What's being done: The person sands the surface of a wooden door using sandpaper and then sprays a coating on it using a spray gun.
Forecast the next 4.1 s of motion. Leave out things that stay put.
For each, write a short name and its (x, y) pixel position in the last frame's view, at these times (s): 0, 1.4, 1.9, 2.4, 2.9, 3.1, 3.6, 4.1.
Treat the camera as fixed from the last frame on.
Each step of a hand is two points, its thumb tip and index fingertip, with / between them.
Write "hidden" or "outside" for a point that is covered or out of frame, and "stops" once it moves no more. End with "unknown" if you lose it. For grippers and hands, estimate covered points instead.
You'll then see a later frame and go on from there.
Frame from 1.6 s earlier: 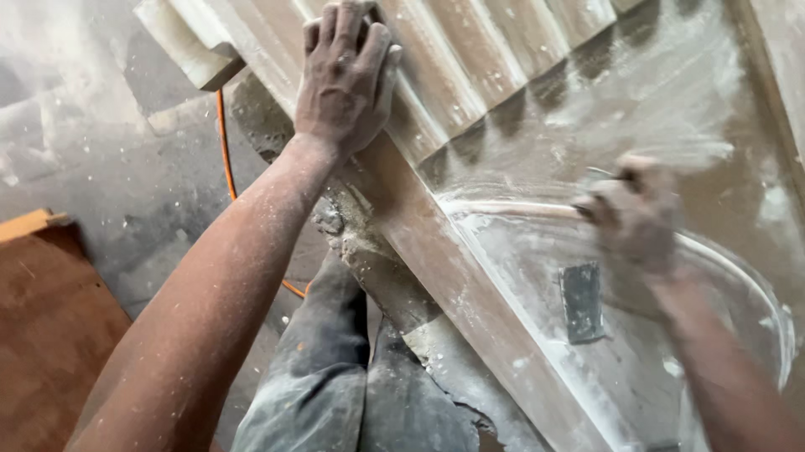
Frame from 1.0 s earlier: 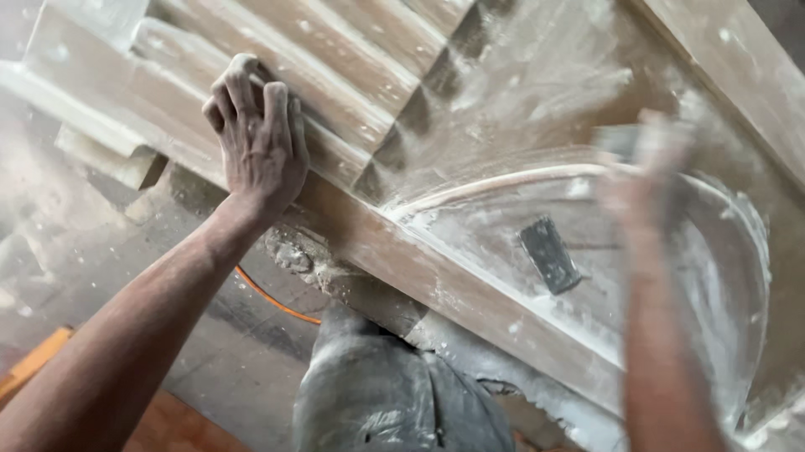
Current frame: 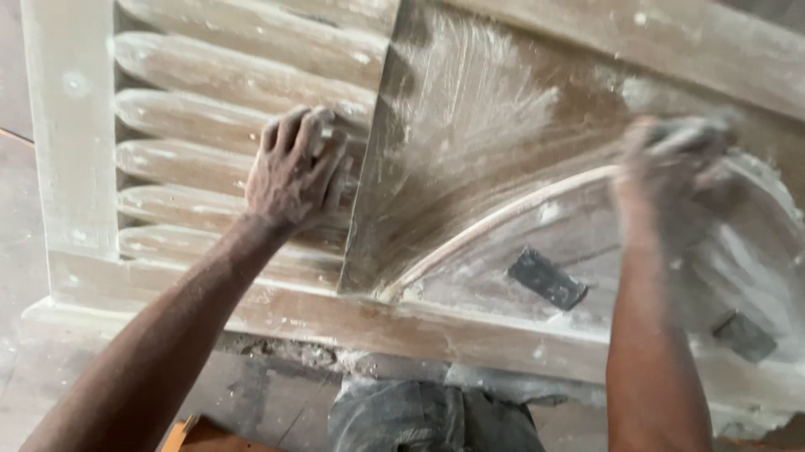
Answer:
worn light gray sandpaper piece: (692, 136) hidden (577, 92) (648, 117) (615, 94) (569, 94) (718, 116) (653, 119)
left hand: (347, 155)/(343, 129) (339, 161)/(333, 140) (344, 161)/(338, 140) (339, 161)/(334, 136) (341, 149)/(337, 129) (339, 147)/(333, 129) (462, 191)/(468, 153) (529, 116)/(535, 74)
right hand: (572, 127)/(649, 100) (492, 95)/(554, 74) (517, 102)/(552, 72) (606, 112)/(646, 84) (566, 117)/(597, 64) (552, 121)/(590, 78) (683, 177)/(672, 120) (659, 157)/(648, 130)

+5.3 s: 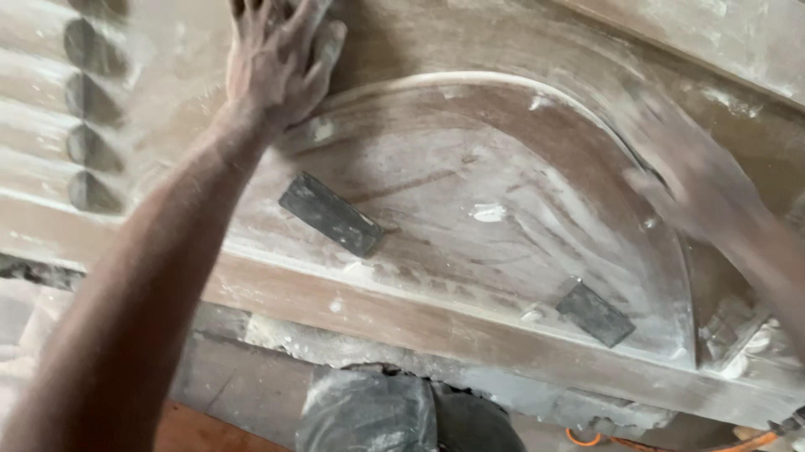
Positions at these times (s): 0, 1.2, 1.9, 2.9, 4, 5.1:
worn light gray sandpaper piece: hidden hidden (728, 231) (710, 83) outside outside
left hand: (334, 26)/outside (327, 28)/outside (334, 12)/outside (592, 38)/(597, 5) (605, 30)/(599, 3) (599, 30)/(594, 4)
right hand: (607, 174)/(606, 108) (565, 142)/(564, 64) (690, 261)/(704, 212) (670, 122)/(722, 76) outside outside

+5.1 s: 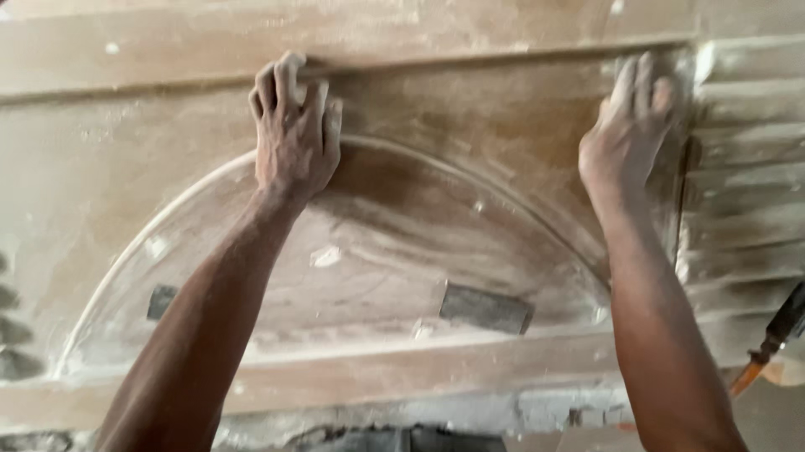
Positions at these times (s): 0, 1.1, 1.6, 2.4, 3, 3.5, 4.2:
worn light gray sandpaper piece: (631, 73) (650, 93) (658, 80) (656, 92) hidden hidden (570, 108)
left hand: (331, 109)/(320, 93) (333, 112)/(321, 96) (335, 114)/(323, 99) (334, 110)/(323, 100) (326, 112)/(318, 104) (317, 109)/(311, 100) (317, 114)/(309, 107)
right hand: (642, 98)/(649, 67) (645, 119)/(666, 74) (626, 113)/(661, 83) (614, 115)/(659, 90) (617, 174)/(662, 140) (611, 200)/(635, 172) (525, 147)/(569, 96)

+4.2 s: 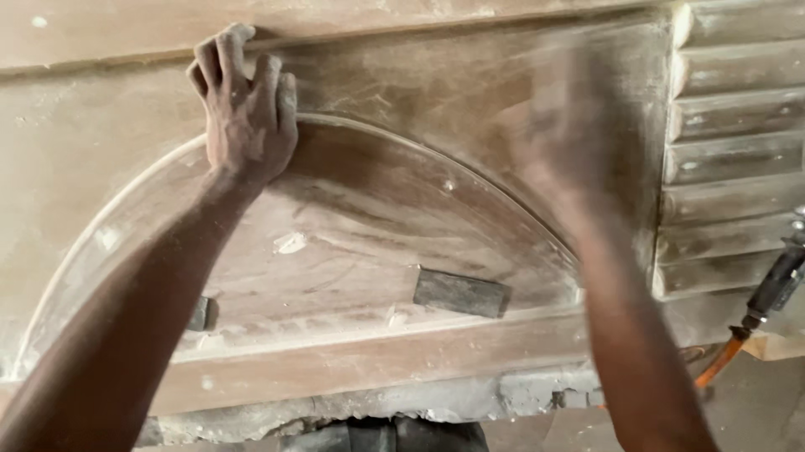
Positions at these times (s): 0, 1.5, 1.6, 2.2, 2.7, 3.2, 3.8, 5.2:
worn light gray sandpaper piece: (556, 65) (567, 187) (605, 165) (595, 206) (607, 141) hidden hidden (626, 247)
left hand: (282, 81)/(274, 74) (280, 79)/(274, 77) (279, 82)/(274, 79) (573, 261)/(616, 280) (610, 194)/(635, 201) (595, 263)/(641, 270) (622, 227)/(635, 236) (620, 279)/(643, 295)
right hand: (508, 111)/(556, 53) (549, 240)/(584, 184) (576, 219)/(618, 165) (720, 267)/(754, 237) (701, 270)/(749, 237) stops

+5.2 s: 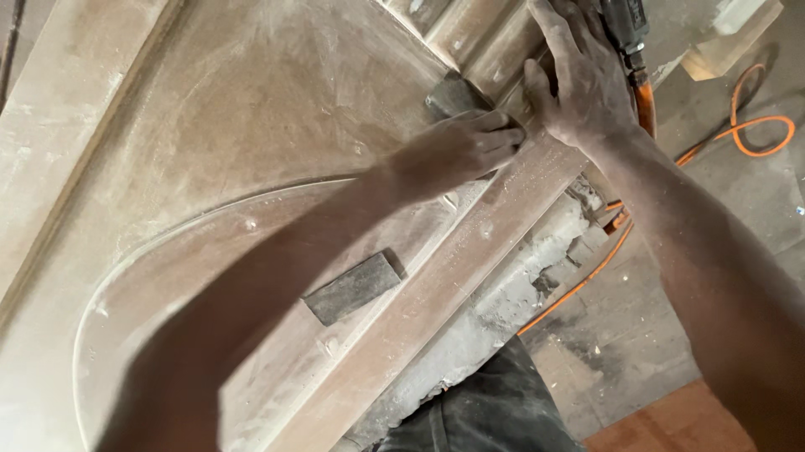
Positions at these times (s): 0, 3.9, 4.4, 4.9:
worn light gray sandpaper piece: (455, 98) (330, 146) (389, 133) (423, 110)
left hand: (476, 131)/(505, 130) (399, 232)/(435, 158) (443, 221)/(478, 154) (462, 176)/(484, 148)
right hand: (533, 59)/outside (543, 60)/(551, 36) (542, 53)/(550, 25) (550, 51)/(552, 10)

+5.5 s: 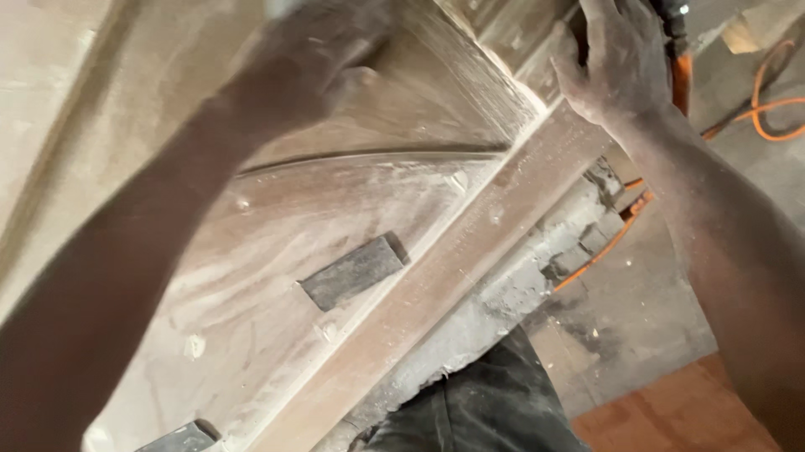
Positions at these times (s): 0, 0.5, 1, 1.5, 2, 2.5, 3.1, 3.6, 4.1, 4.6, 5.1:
worn light gray sandpaper piece: (287, 10) (340, 56) (251, 65) (149, 74) (408, 88) (468, 35) (385, 109) (477, 71) (382, 125) (322, 157) (362, 132)
dark speckled folded sandpaper: (180, 439) (180, 439) (180, 439) (180, 439) (180, 439) (180, 439) (180, 439) (180, 439) outside (45, 446) outside
gray folded sandpaper: (352, 272) (352, 272) (352, 272) (352, 272) (352, 272) (352, 272) (352, 272) (246, 251) (125, 382) (125, 384) outside
left hand: (396, 98)/(417, 52) (474, 91)/(444, 17) (294, 10)/outside (167, 103)/(118, 35) (364, 117)/(375, 70) (492, 100)/(469, 23) (403, 170)/(363, 112) (250, 239)/(253, 222) (145, 365)/(101, 366) (134, 366)/(92, 374) outside
right hand: (561, 26)/outside (563, 25)/outside (564, 13)/outside (559, 13)/outside (561, 9)/outside (547, 5)/outside (437, 111)/(418, 63) (486, 89)/(491, 64) (417, 166)/(385, 137) (347, 237)/(312, 158) (407, 209)/(356, 148)

